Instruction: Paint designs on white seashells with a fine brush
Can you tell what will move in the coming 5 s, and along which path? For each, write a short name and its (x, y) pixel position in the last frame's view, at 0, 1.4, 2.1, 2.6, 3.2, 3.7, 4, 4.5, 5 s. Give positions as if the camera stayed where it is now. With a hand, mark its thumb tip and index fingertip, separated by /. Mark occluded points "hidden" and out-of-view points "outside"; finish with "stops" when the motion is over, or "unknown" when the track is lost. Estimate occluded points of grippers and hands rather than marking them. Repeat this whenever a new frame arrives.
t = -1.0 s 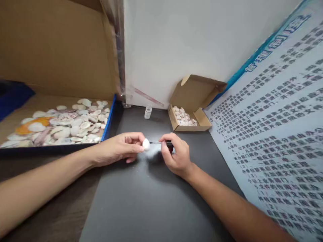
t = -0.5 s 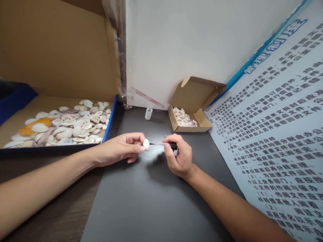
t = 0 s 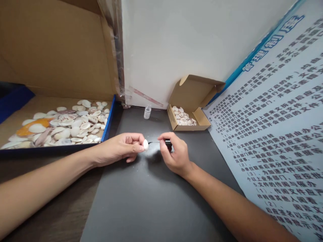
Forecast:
fine brush with black handle: (161, 143) (161, 145) (158, 146) (157, 148) (158, 149) (156, 149) (157, 149) (157, 151) (157, 152)
left hand: (148, 149)/(144, 150) (146, 148)/(142, 152) (143, 144)/(140, 147) (142, 143)/(140, 146) (140, 143)/(139, 147) (143, 144)/(142, 146) stops
right hand: (162, 143)/(158, 143) (161, 144)/(158, 145) (157, 146)/(157, 149) (154, 150)/(152, 150) (153, 149)/(152, 152) (153, 152)/(151, 151) (153, 152)/(151, 152) (151, 151)/(151, 154) (151, 152)/(151, 156)

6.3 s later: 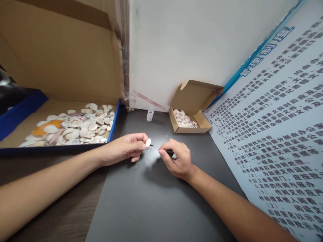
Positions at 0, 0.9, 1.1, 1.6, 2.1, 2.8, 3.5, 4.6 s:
right hand: (159, 149)/(159, 154) (157, 148)/(158, 153) (157, 149)/(157, 153) (159, 148)/(159, 152) (166, 146)/(160, 148) (162, 152)/(157, 152) (162, 151)/(157, 156) (166, 153)/(159, 152)

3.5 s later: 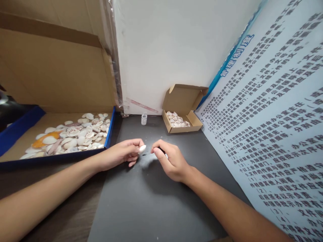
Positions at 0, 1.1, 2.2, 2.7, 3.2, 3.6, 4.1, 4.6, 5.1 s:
fine brush with black handle: (155, 153) (157, 148) (157, 145) (155, 152) (157, 150) (157, 148) (155, 153) (158, 149) (159, 146)

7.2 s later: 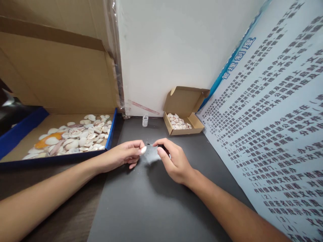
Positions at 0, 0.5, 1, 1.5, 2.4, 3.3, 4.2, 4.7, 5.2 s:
fine brush with black handle: (158, 146) (156, 149) (157, 150) (159, 148) (159, 149) (160, 149) (159, 148) (161, 148) (157, 153)
right hand: (159, 150)/(153, 149) (159, 151)/(152, 151) (160, 151)/(153, 151) (160, 151)/(154, 151) (160, 151)/(154, 152) (161, 151)/(154, 151) (161, 150)/(154, 150) (160, 150)/(155, 151) (158, 154)/(153, 156)

